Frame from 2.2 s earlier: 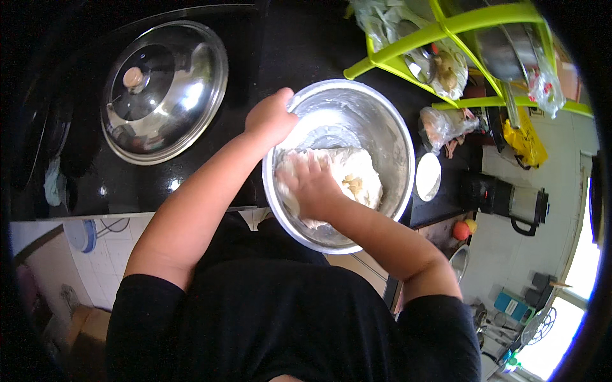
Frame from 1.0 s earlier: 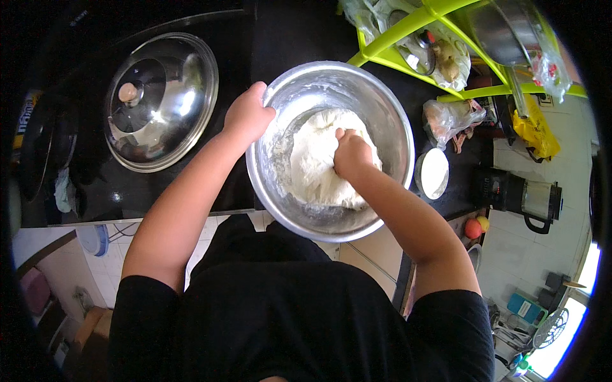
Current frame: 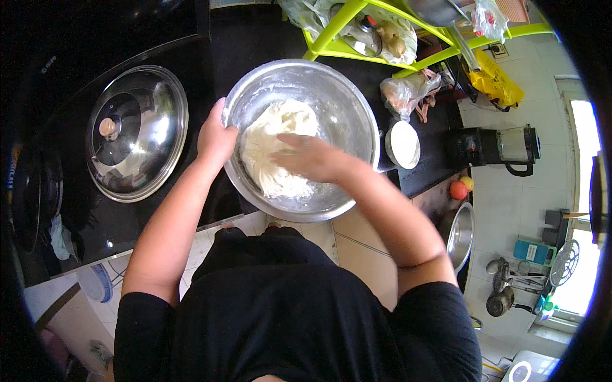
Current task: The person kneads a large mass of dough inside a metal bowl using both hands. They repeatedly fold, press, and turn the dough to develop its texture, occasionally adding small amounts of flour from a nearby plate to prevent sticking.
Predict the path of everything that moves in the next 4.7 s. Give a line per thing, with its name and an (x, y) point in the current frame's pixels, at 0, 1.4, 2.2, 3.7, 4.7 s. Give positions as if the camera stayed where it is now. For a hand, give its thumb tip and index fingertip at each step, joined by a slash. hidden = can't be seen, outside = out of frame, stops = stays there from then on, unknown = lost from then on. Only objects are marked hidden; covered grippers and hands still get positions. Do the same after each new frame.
mass of white dough: (279, 148) (288, 133) (285, 106) (282, 112) (282, 112)
left hand: (230, 125)/(222, 100) (235, 128)/(225, 100) (238, 130)/(228, 100) (256, 140)/(258, 123) (253, 139)/(256, 123)
right hand: (277, 157)/(286, 139) (320, 174)/(330, 167) (317, 106)/(313, 107) (292, 174)/(287, 171) (314, 142)/(310, 142)

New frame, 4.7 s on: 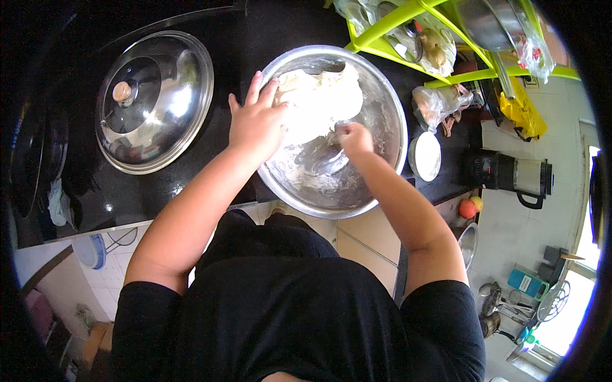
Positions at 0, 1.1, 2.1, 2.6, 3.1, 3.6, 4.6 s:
mass of white dough: (318, 103) (318, 103) (421, 128) (316, 128) (316, 122) (314, 134) (314, 134)
left hand: (279, 125)/(285, 109) (277, 113)/(273, 84) (261, 108)/(252, 85) (263, 108)/(251, 86) (265, 110)/(253, 86) (259, 106)/(249, 84) (242, 102)/(231, 86)
right hand: (338, 137)/(333, 136) (362, 101)/(367, 104) (474, 137)/(475, 103) (352, 170)/(336, 133) (330, 154)/(328, 136) (394, 136)/(391, 132) (422, 154)/(421, 148)

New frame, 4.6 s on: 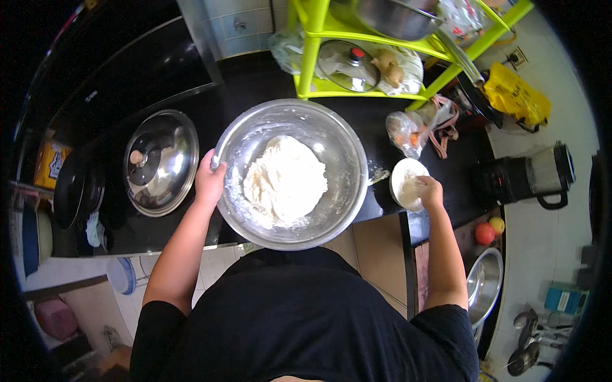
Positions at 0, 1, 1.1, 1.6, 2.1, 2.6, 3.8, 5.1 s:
mass of white dough: (285, 180) (285, 180) (287, 187) (281, 196) (273, 180) (287, 183) (260, 137) (266, 140)
left hand: (224, 163)/(217, 150) (236, 167)/(230, 155) (236, 168)/(231, 156) (239, 169)/(232, 158) (231, 165)/(218, 148) (280, 167)/(266, 159) (236, 138)/(250, 124) (249, 116)/(268, 105)
right hand: (418, 183)/(417, 178) (277, 145)/(287, 132) (272, 158)/(280, 142) (300, 228)/(284, 205) (308, 130)/(298, 118) (304, 176)/(321, 164) (268, 165)/(265, 143) (281, 179)/(277, 170)

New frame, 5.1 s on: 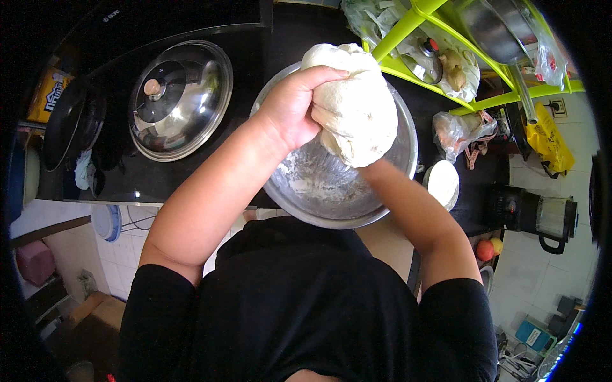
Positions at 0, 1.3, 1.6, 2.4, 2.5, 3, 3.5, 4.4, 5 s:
mass of white dough: (350, 103) (314, 149) (316, 144) (311, 149) (310, 150) (322, 141) (319, 146) (330, 147) (312, 152)
left hand: (341, 69)/(357, 65) (357, 157)/(341, 154) (331, 174)/(326, 147) (315, 176)/(322, 165) (315, 176)/(322, 165) (304, 178)/(300, 179) (303, 143)/(308, 139) (311, 155)/(311, 143) (283, 122)/(285, 110)
right hand: (322, 146)/(317, 135) (380, 152)/(380, 148) (348, 151)/(345, 148) (338, 145)/(337, 147) (338, 144)/(336, 145) (388, 153)/(380, 144) (313, 179)/(317, 170) (445, 187)/(445, 183) (312, 151)/(316, 142)

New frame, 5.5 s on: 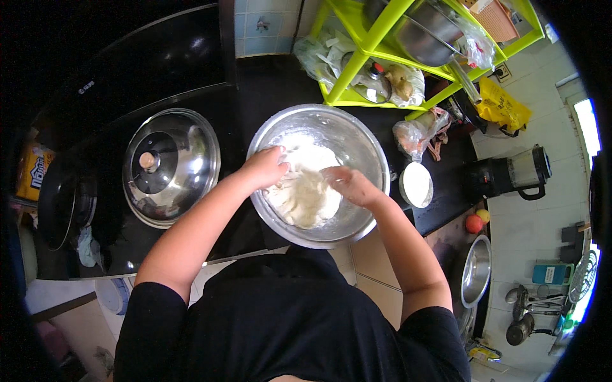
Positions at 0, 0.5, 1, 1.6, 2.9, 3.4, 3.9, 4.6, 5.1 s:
mass of white dough: (304, 186) (302, 189) (309, 194) (309, 187) (313, 178) (309, 185) (313, 192) (315, 177) (331, 171)
left hand: (288, 165)/(282, 150) (298, 173)/(290, 150) (298, 189)/(304, 188) (294, 177)/(306, 163) (303, 162)/(308, 149) (310, 172)/(299, 151) (301, 196)/(305, 184) (274, 200)/(289, 160) (303, 180)/(293, 151)
right hand: (330, 184)/(324, 174) (315, 155)/(318, 150) (327, 210)/(324, 207) (331, 173)/(327, 172) (322, 160)/(322, 152) (316, 169)/(324, 157) (322, 200)/(321, 194) (343, 198)/(340, 163) (347, 151)/(341, 127)

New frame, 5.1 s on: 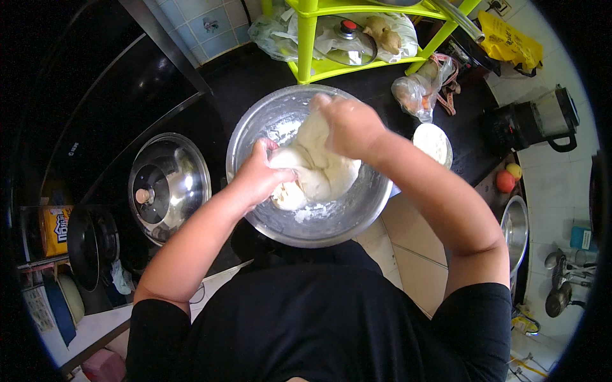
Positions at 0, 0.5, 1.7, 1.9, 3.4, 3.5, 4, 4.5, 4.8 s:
mass of white dough: (318, 160) (314, 184) (318, 174) (308, 184) (304, 195) (304, 190) (309, 168) (310, 188) (307, 181)
left hand: (292, 176)/(276, 147) (296, 206)/(300, 184) (319, 130)/(320, 138) (303, 169)/(298, 151) (293, 220)/(302, 165) (296, 202)/(300, 156) (296, 147)/(296, 124) (302, 217)/(302, 156) (294, 177)/(303, 153)
right hand: (331, 133)/(318, 107) (314, 168)/(308, 157) (342, 141)/(352, 137) (322, 175)/(342, 140) (313, 223)/(316, 166) (312, 209)/(317, 157) (323, 140)/(323, 131) (315, 221)/(324, 159) (323, 187)/(320, 157)

